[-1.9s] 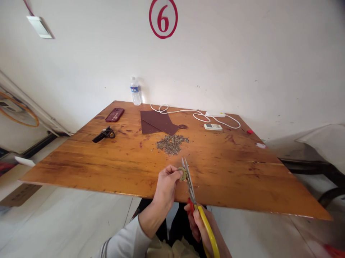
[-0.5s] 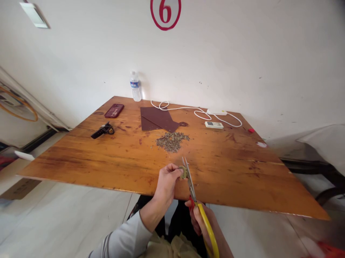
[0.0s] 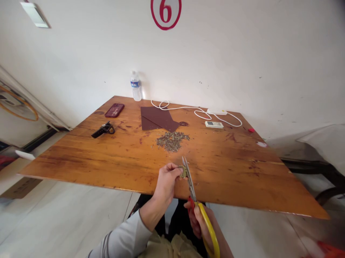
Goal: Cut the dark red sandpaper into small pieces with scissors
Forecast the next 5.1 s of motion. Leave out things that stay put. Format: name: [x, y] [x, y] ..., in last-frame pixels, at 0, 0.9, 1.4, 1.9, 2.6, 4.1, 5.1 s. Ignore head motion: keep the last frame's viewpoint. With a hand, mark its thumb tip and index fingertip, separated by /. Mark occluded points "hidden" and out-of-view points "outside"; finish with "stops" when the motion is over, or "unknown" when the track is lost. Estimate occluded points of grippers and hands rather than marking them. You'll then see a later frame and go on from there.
right hand: [196, 208]/[186, 212] [189, 208]/[186, 199] [191, 203]/[184, 205] [193, 204]/[185, 209] [194, 206]/[186, 211] [197, 205]/[188, 209] [193, 203]/[188, 209]

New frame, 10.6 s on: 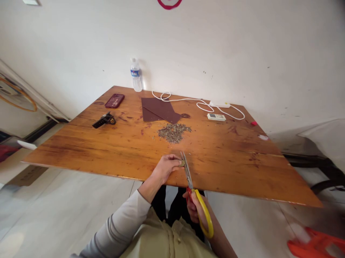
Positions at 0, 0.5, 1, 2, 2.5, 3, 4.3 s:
right hand: [191, 190]/[184, 197] [192, 190]/[183, 196] [191, 190]/[185, 199] [191, 190]/[182, 198] [189, 189]/[182, 197] [189, 189]/[182, 197] [189, 188]/[178, 193]

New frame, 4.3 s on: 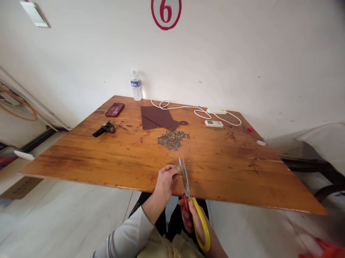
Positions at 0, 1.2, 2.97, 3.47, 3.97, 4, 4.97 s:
right hand: [189, 198]/[179, 204] [190, 199]/[181, 209] [187, 201]/[180, 212] unknown

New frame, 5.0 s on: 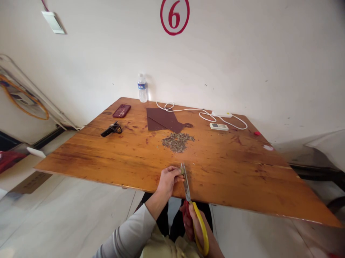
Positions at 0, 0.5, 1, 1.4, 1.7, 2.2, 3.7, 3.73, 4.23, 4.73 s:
right hand: [191, 202]/[182, 211] [191, 202]/[183, 216] [192, 203]/[185, 215] [192, 203]/[184, 215] [193, 203]/[185, 212] [193, 204]/[187, 217] [194, 203]/[185, 211] [194, 203]/[186, 211] [195, 204]/[188, 215] [192, 204]/[186, 210]

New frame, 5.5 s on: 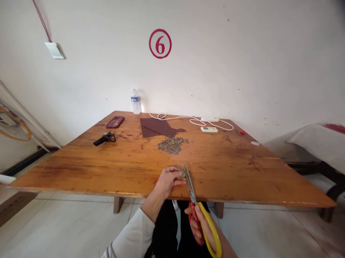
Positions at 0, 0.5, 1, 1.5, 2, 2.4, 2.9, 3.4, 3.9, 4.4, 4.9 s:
right hand: [189, 204]/[184, 210] [189, 208]/[185, 203] [184, 206]/[181, 203] [189, 204]/[183, 210] [192, 205]/[184, 212] [189, 205]/[181, 210] [191, 204]/[181, 212] [191, 205]/[181, 213] [193, 205]/[182, 215] [192, 204]/[184, 211] [192, 206]/[186, 215]

